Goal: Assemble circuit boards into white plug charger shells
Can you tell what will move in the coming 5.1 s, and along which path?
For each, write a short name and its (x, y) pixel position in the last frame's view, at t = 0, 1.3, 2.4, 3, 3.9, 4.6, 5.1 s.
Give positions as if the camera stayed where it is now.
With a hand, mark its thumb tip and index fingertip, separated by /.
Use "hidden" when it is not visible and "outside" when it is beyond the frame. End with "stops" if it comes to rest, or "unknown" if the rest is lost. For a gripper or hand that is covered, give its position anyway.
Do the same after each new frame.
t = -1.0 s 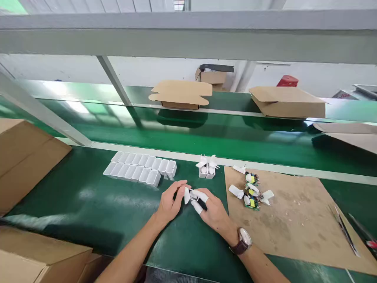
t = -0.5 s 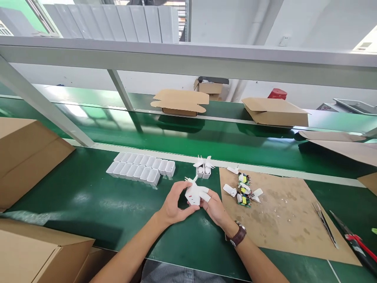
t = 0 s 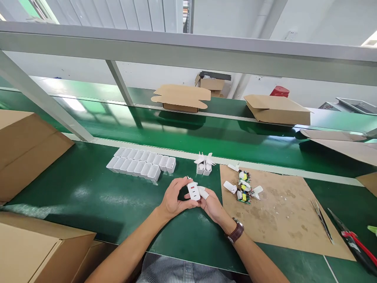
white plug charger: (194, 191) (192, 188) (197, 166) stops
white charger shell: (171, 164) (171, 164) hidden (171, 165) (184, 186) stops
circuit board with white plug cap: (244, 187) (244, 187) (244, 187) (245, 185) (206, 189) (195, 182) (193, 186)
left hand: (197, 204)/(188, 178) (196, 198)/(183, 168) (191, 167)/(182, 144) (167, 171)/(170, 167) (184, 192)/(186, 177) (186, 190)/(182, 168) (188, 190)/(186, 169)
right hand: (197, 188)/(189, 189) (196, 192)/(190, 188) (214, 181)/(212, 171) (244, 183)/(243, 184) (208, 197)/(203, 182) (203, 190)/(195, 176) (203, 193)/(196, 179)

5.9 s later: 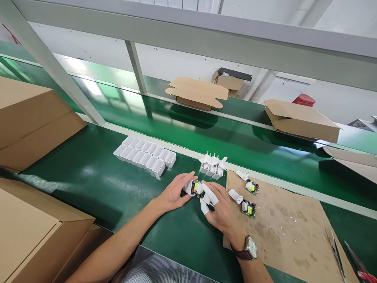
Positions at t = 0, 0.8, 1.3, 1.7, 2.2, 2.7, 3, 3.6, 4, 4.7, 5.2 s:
white charger shell: (191, 188) (191, 188) (193, 190) (194, 191) (191, 187) (197, 188) (198, 188) (194, 188) (193, 186) (199, 193) (189, 170)
left hand: (191, 193)/(194, 172) (193, 195)/(194, 172) (194, 196)/(196, 174) (191, 194)/(196, 175) (193, 192)/(189, 167) (195, 199)/(187, 167) (196, 208)/(186, 167) (190, 191)/(191, 174) (190, 191)/(189, 171) (196, 199)/(192, 178) (191, 176)/(185, 156)
right hand: (207, 197)/(201, 181) (208, 197)/(202, 180) (206, 198)/(199, 182) (198, 199)/(199, 186) (196, 197)/(191, 187) (203, 197)/(196, 186) (203, 197)/(197, 187) (200, 197)/(193, 185) (199, 194)/(194, 185) (204, 190)/(193, 186) (218, 185)/(221, 175)

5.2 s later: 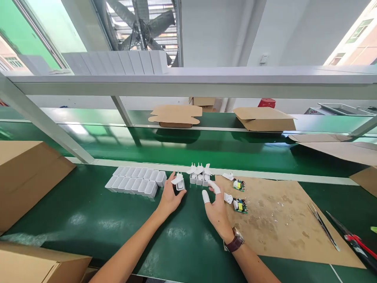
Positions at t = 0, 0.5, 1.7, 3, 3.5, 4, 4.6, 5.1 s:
white charger shell: (180, 184) (187, 177) stops
white charger shell: (161, 178) (161, 178) (178, 195) (184, 199) stops
circuit board with white plug cap: (240, 205) (240, 205) (224, 205) (188, 197) stops
left hand: (183, 189)/(174, 173) (189, 185)/(184, 170) (178, 198)/(175, 203) (186, 205)/(181, 183) (185, 203)/(184, 183) (186, 204)/(185, 184) stops
right hand: (205, 191)/(207, 181) (206, 188)/(210, 177) (227, 210)/(226, 195) (194, 205)/(187, 192) (198, 206)/(189, 190) (198, 205)/(190, 188) stops

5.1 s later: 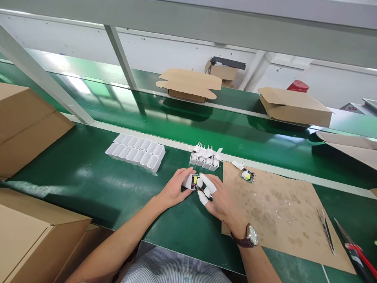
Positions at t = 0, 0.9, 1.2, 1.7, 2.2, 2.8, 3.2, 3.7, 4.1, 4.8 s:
left hand: (192, 186)/(193, 167) (187, 182)/(188, 163) (187, 182)/(185, 162) (194, 190)/(185, 163) (189, 183)/(187, 165) (194, 191)/(186, 165) (198, 198)/(189, 170) (199, 199)/(189, 171) (199, 201)/(189, 171) (194, 192)/(190, 171)
right hand: (203, 189)/(200, 171) (198, 189)/(192, 177) (196, 187)/(189, 179) (199, 188)/(192, 180) (198, 188)/(192, 179) (196, 187)/(192, 177) (198, 186)/(192, 183) (197, 185)/(187, 186) (195, 186)/(187, 188) (195, 187)/(195, 175)

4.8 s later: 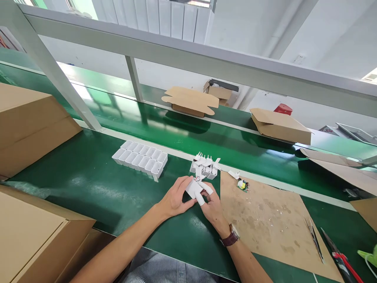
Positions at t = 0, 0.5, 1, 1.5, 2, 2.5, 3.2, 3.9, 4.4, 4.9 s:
white charger shell: (194, 189) (184, 162) (189, 163) (197, 143) (166, 127) stops
white charger shell: (157, 169) (157, 169) (157, 169) (157, 169) (164, 170) (172, 171) (196, 177) (196, 179) (196, 179) (193, 186)
circuit board with white plug cap: (243, 185) (243, 185) (243, 185) (243, 185) (243, 185) (243, 185) (239, 184) (237, 185) (221, 175) (210, 173)
batch of white plug chargers: (204, 167) (204, 167) (201, 166) (208, 145) (176, 128) stops
left hand: (195, 197)/(193, 177) (185, 168)/(183, 152) (190, 167)/(184, 154) (200, 149)/(194, 136) (177, 166)/(176, 160) (174, 175)/(173, 176) (196, 184)/(196, 183) (194, 186)/(196, 184) (192, 185)/(194, 164) (195, 196)/(197, 172)
right hand: (197, 192)/(196, 181) (212, 182)/(212, 177) (211, 176)/(213, 168) (216, 153)/(219, 147) (310, 282)/outside outside (242, 185)/(241, 183) (241, 190)/(235, 179) (224, 181)/(222, 170) (214, 180)/(214, 170)

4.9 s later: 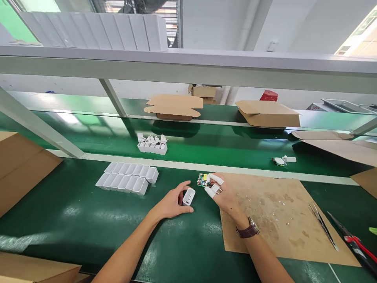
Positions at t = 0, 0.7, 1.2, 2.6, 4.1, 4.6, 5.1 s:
white charger shell: (188, 197) (186, 190) (187, 192) (191, 194) (192, 188) (191, 189) (195, 191)
circuit board with white plug cap: (203, 180) (194, 189) (193, 190) hidden hidden hidden hidden
left hand: (192, 208)/(190, 182) (191, 194)/(189, 179) (193, 194)/(191, 180) (191, 199)/(190, 180) (191, 197)/(185, 176) (193, 199)/(184, 174) (194, 199)/(185, 180)
right hand: (208, 187)/(206, 176) (201, 199)/(199, 182) (201, 201)/(199, 184) (197, 199)/(190, 192) (201, 198)/(194, 190) (199, 196)/(192, 191) (197, 189)/(190, 191)

